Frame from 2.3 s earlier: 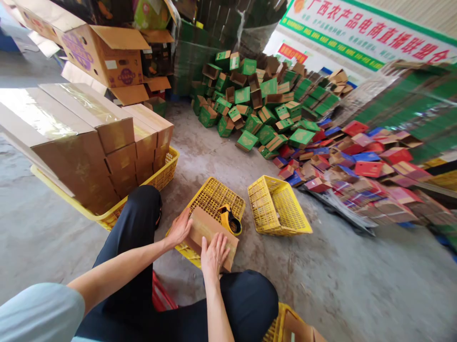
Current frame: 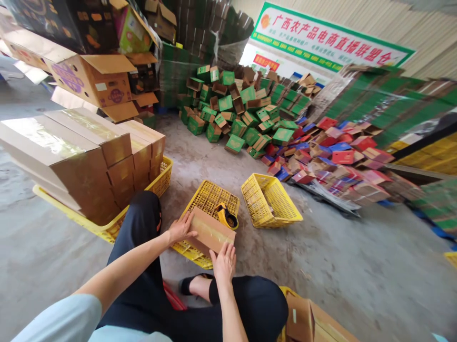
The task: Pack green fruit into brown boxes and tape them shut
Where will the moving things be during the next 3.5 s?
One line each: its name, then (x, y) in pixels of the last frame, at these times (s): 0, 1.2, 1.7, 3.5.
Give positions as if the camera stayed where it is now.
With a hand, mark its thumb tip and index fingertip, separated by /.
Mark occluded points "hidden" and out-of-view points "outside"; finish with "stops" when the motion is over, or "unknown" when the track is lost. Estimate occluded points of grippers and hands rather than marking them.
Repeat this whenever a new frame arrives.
small taped brown cardboard box: (211, 234) (213, 231) (212, 233) (226, 230)
left hand: (196, 232)/(194, 214) (187, 235)/(197, 222) (177, 242)/(193, 223) (237, 266)/(239, 230)
right hand: (213, 248)/(227, 243) (191, 240)/(194, 226) (207, 249)/(212, 235) (239, 241)/(242, 236)

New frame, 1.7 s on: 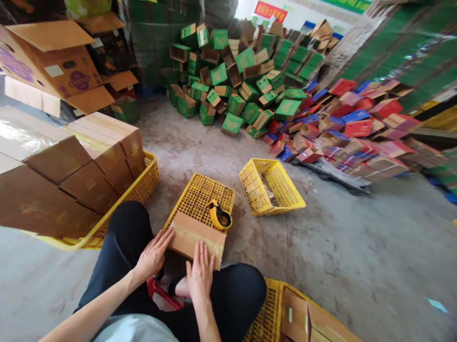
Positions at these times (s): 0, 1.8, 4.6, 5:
small taped brown cardboard box: (196, 240) (209, 240) (194, 243) (194, 241)
left hand: (158, 254)/(173, 232) (217, 290)/(221, 244) (171, 243)/(169, 224) (176, 257)/(174, 227)
right hand: (191, 259)/(197, 242) (224, 252)/(231, 241) (213, 258)/(221, 246) (201, 262)/(213, 250)

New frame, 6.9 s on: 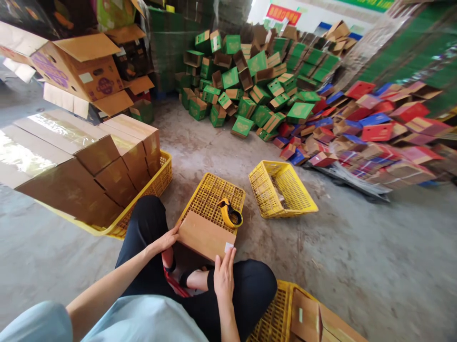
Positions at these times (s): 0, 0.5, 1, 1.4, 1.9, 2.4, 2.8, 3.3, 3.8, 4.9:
small taped brown cardboard box: (206, 237) (207, 227) (228, 243) (231, 244) (230, 244) (230, 245) stops
left hand: (181, 238)/(184, 220) (196, 243)/(205, 215) (228, 276)/(241, 253) (227, 265)/(231, 238) (221, 267)/(225, 238) (213, 247)/(219, 229) (210, 247)/(215, 230) (216, 253)/(223, 237) (228, 259)/(232, 237) (225, 269)/(228, 237)

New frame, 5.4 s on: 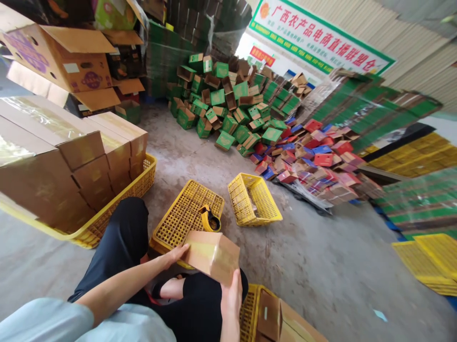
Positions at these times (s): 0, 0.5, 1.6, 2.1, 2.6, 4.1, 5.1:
small taped brown cardboard box: (211, 256) (196, 241) (185, 238) stops
left hand: (191, 243)/(194, 244) (174, 232)/(171, 224) (180, 256)/(190, 237) (168, 247)/(166, 220) (161, 250)/(164, 222) (156, 255)/(168, 230) (157, 255)/(170, 231)
right hand: (238, 269)/(234, 259) (218, 259)/(215, 248) (182, 250)/(185, 239) (176, 244)/(185, 234) (178, 240)/(180, 228) (198, 244)/(207, 237) (200, 242)/(206, 245)

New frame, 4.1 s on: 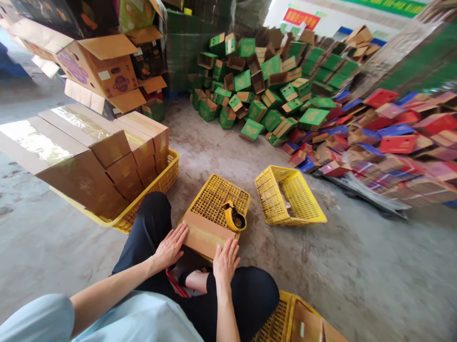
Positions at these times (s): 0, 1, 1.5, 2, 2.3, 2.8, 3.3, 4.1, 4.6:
small taped brown cardboard box: (207, 237) (207, 236) (207, 237) (204, 239) (205, 239) (210, 236) (213, 228) (237, 244) (236, 240)
left hand: (179, 252)/(189, 228) (179, 251)/(191, 229) (182, 252)/(191, 229) (199, 264)/(214, 247) (194, 253)/(199, 233) (190, 228)/(186, 217) (219, 257)/(224, 228) (223, 262)/(229, 229) (221, 256)/(228, 228)
right hand: (220, 245)/(230, 238) (222, 243)/(229, 246) (220, 245)/(227, 247) (225, 248)/(225, 246) (231, 251)/(228, 249) (229, 239)/(236, 241) (229, 235)/(230, 232) (244, 250)/(253, 240) (229, 238)/(237, 227)

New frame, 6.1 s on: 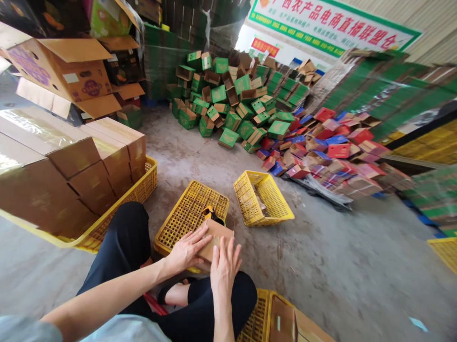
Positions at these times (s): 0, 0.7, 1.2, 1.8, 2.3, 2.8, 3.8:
small taped brown cardboard box: (214, 243) (212, 247) (190, 238) (193, 243) (193, 245) stops
left hand: (199, 261)/(211, 236) (199, 269)/(194, 230) (199, 276)/(201, 235) (189, 257)/(193, 238) (171, 242)/(173, 225) (166, 240)/(171, 228) (184, 272)/(188, 243)
right hand: (214, 247)/(221, 236) (225, 255)/(231, 248) (217, 255)/(210, 248) (199, 261)/(211, 254) (184, 250)/(196, 241) (162, 241)/(168, 229) (191, 258)/(202, 247)

